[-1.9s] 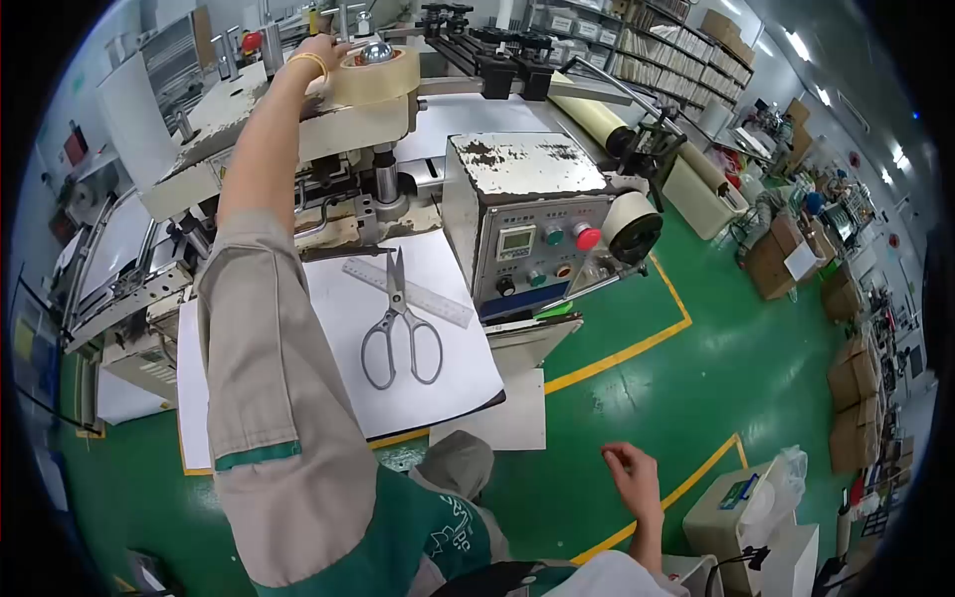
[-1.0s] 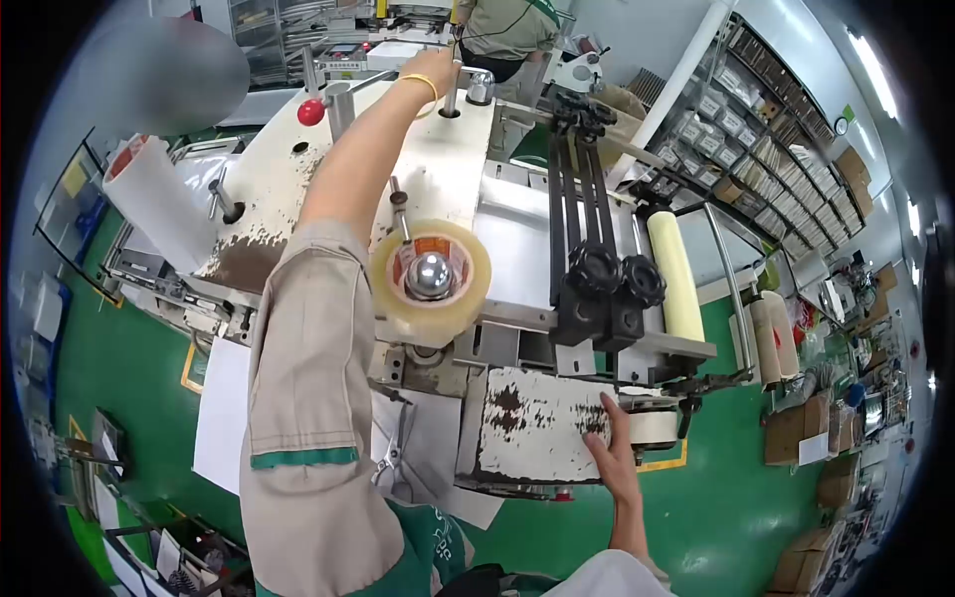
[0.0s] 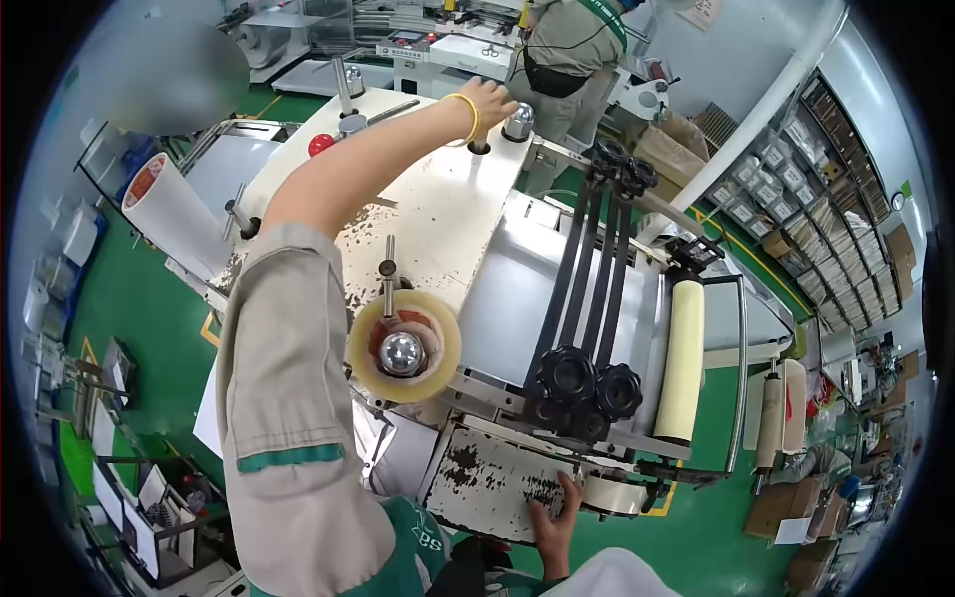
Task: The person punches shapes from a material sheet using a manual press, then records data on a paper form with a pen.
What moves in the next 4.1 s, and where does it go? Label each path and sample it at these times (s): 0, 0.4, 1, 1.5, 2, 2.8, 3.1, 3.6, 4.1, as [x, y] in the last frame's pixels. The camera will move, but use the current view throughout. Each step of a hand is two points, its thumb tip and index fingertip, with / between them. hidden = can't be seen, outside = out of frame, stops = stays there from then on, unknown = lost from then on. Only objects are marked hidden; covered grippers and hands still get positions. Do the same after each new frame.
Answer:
left hand: [483, 135]/[505, 107] [503, 100]/[487, 108] [352, 65]/[347, 62] [320, 53]/[323, 57] [275, 156]/[264, 159] [258, 198]/[254, 185] [359, 282]/[392, 247] [370, 215]/[368, 192] [325, 403]/[315, 371]

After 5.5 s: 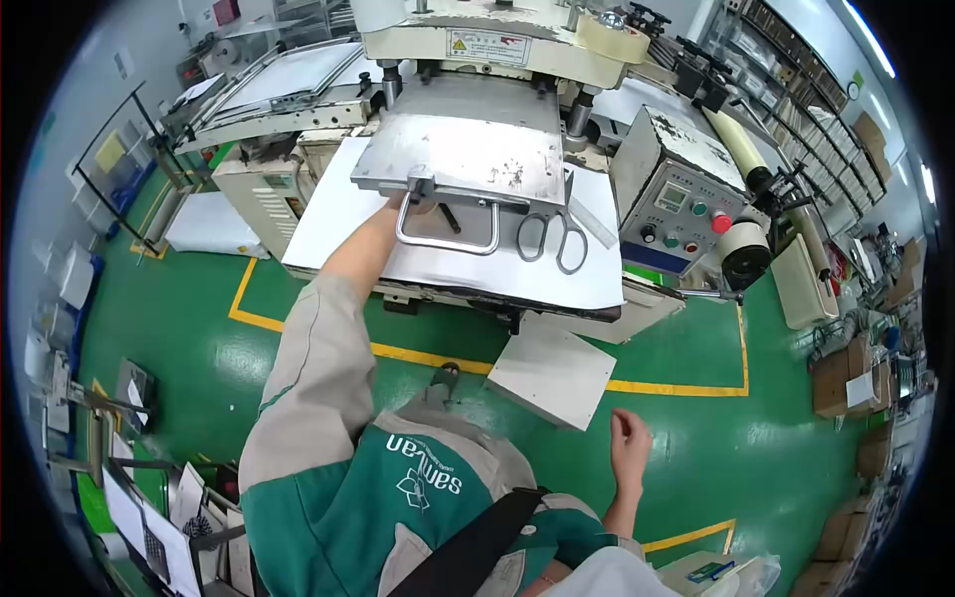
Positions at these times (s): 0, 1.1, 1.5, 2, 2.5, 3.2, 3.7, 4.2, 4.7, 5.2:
metal plate with handle: [466, 146] [466, 146] [466, 146] [459, 129] [462, 116] [462, 118] [470, 147] [469, 143] [444, 202] [472, 293]
black hex key: [449, 218] [442, 258] [341, 340] [383, 276] [389, 276] [425, 295] hidden hidden hidden hidden
left hand: [434, 209]/[436, 193] [437, 244]/[435, 238] [332, 328]/[328, 330] [382, 281]/[375, 279] [388, 281]/[382, 277] [432, 307]/[427, 294] [246, 254]/[253, 244] [406, 112]/[422, 118] [372, 207]/[389, 189] [422, 331]/[457, 327]
right hand: [619, 418]/[620, 412] [503, 343]/[504, 326] [464, 283]/[468, 269] [513, 225]/[515, 225] [513, 227]/[516, 231] [507, 229]/[510, 232] [586, 211]/[583, 202] [536, 111]/[529, 120] [537, 187]/[540, 188] [557, 201]/[563, 162]

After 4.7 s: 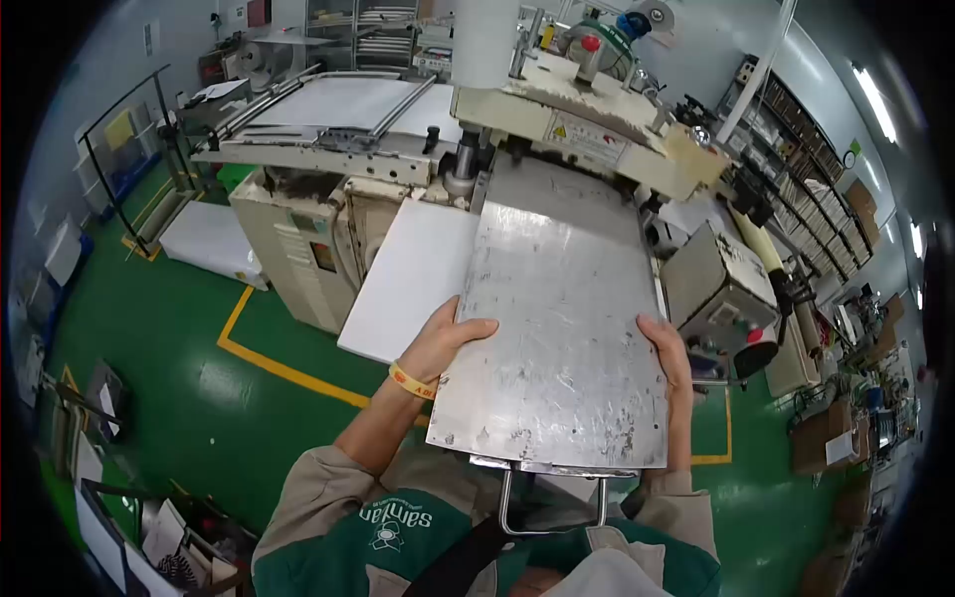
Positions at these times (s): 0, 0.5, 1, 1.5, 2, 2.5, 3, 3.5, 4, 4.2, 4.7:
metal plate with handle: [555, 321] [618, 413] [433, 381] [439, 354] [440, 355] [439, 367] [442, 367] [441, 363] [439, 359] [449, 365] [449, 365]
cream die board with circles: hidden hidden [492, 395] [450, 334] [443, 343] [451, 347] [451, 347] [451, 347] [450, 344] [436, 342] [274, 340]
dark scraper blade: hidden hidden hidden hidden hidden [605, 235] [526, 473] [521, 475] [519, 278] [519, 244] [466, 243]
left hand: [495, 325]/[497, 297] [527, 452]/[552, 443] [268, 515]/[343, 436] [327, 438]/[331, 404] [330, 440]/[330, 414] [461, 483]/[438, 417] [464, 480]/[457, 416] [450, 476]/[461, 418] [430, 451]/[456, 420] [400, 445]/[426, 417] [196, 419]/[210, 400]
right hand: [642, 317]/[632, 309] [743, 398]/[726, 343] [325, 365]/[370, 389] [352, 352]/[359, 342] [613, 262]/[611, 260] [610, 249]/[608, 239] [573, 482]/[559, 469] [526, 484]/[512, 463] [509, 281]/[515, 275] [509, 248]/[515, 243] [464, 254]/[466, 229]

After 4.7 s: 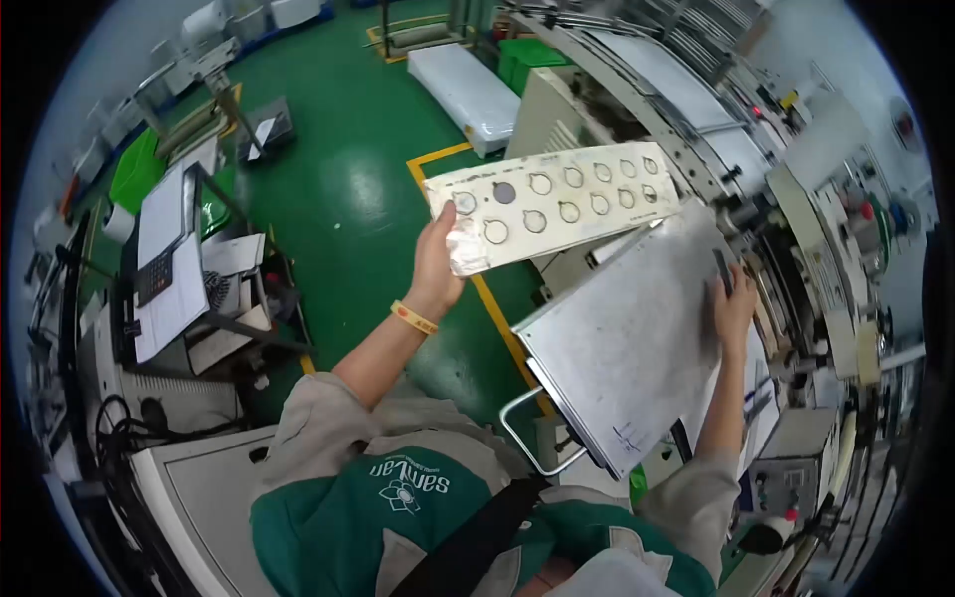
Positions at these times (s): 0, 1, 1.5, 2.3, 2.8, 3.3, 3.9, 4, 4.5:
cream die board with circles: [552, 206] [422, 172] [408, 187] [406, 204] [400, 204] [293, 185] [283, 188] [280, 187] [271, 204]
white card sleeve with blue writing: hidden hidden [219, 265] [219, 265] [223, 295] [258, 245] [266, 241] [265, 240] [270, 195]
black and white striped cloth: [213, 287] [213, 287] [213, 287] [208, 253] [210, 200] stops
left hand: [448, 201]/[470, 199] [257, 294]/[259, 298] [247, 256]/[246, 281] [221, 270]/[216, 282] [228, 299]/[224, 323] [265, 251]/[255, 269] [276, 250]/[263, 265] [276, 250]/[262, 265] [284, 211]/[281, 219]
right hand: [718, 277]/[729, 263] [401, 160]/[407, 151] [390, 171]/[390, 167] [386, 187]/[387, 184] [381, 187]/[381, 183] [287, 163]/[286, 157] [277, 168]/[273, 162] [278, 168]/[271, 161] [274, 177]/[271, 179]

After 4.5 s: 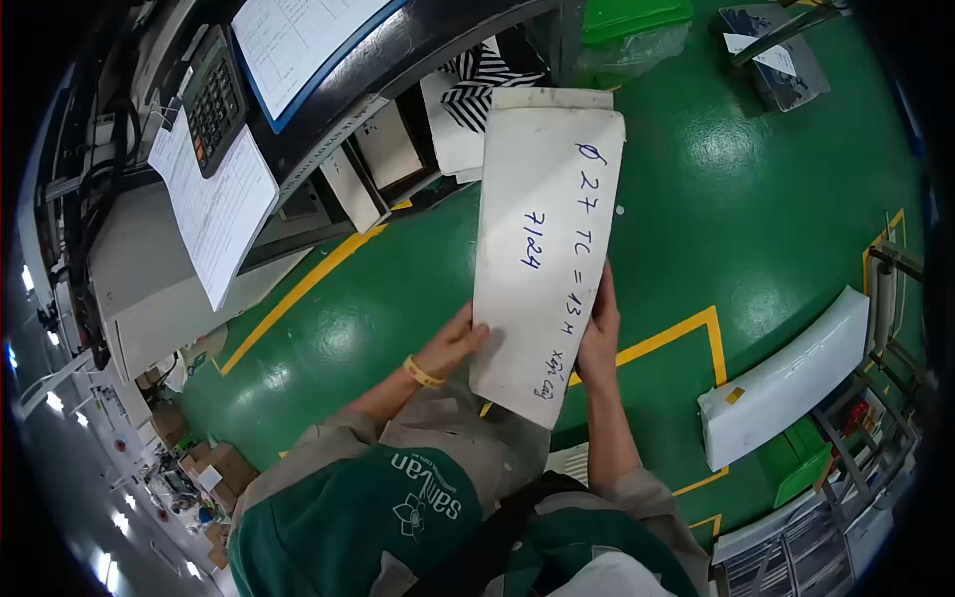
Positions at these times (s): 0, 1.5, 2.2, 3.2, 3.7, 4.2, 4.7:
cream die board with circles: [554, 224] [605, 281] hidden hidden hidden hidden hidden
white card sleeve with blue writing: [545, 261] [563, 292] [449, 184] [424, 160] [447, 142] [481, 116] [490, 104]
black and white striped cloth: [480, 84] [428, 295] [461, 339] [463, 330] [467, 323] [458, 303] [458, 231]
left hand: [488, 328]/[492, 292] [409, 298]/[400, 279] [449, 336]/[441, 321] [450, 306]/[452, 303] [458, 325]/[450, 306] [447, 296]/[441, 281] [398, 214]/[412, 212]
right hand: [580, 287]/[597, 249] [566, 377]/[588, 355] [487, 208]/[501, 172] [442, 134]/[447, 119] [472, 109]/[481, 103] [502, 140]/[535, 121] [444, 205]/[456, 184]

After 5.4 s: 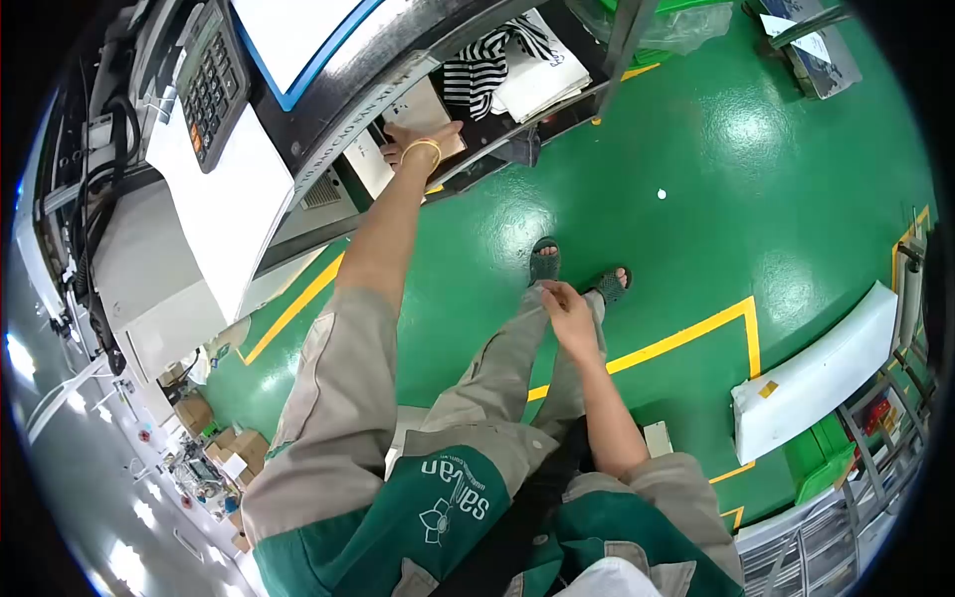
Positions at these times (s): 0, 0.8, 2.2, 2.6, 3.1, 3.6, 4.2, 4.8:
black die board with circles: hidden [525, 273] outside outside outside [241, 536] [301, 462] [285, 413]
tan folded card sleeve: [421, 119] [481, 284] outside outside outside [614, 356] [264, 295] hidden
calculator: [212, 85] [212, 85] [212, 85] [212, 85] [212, 85] [212, 85] [212, 85] [135, 20]
left hand: [459, 128]/[384, 131] [523, 423]/[456, 337] outside outside outside [241, 563]/[215, 487] [306, 472]/[301, 449] [284, 414]/[279, 406]
right hand: [548, 289]/[548, 281] [494, 322]/[509, 266] unknown

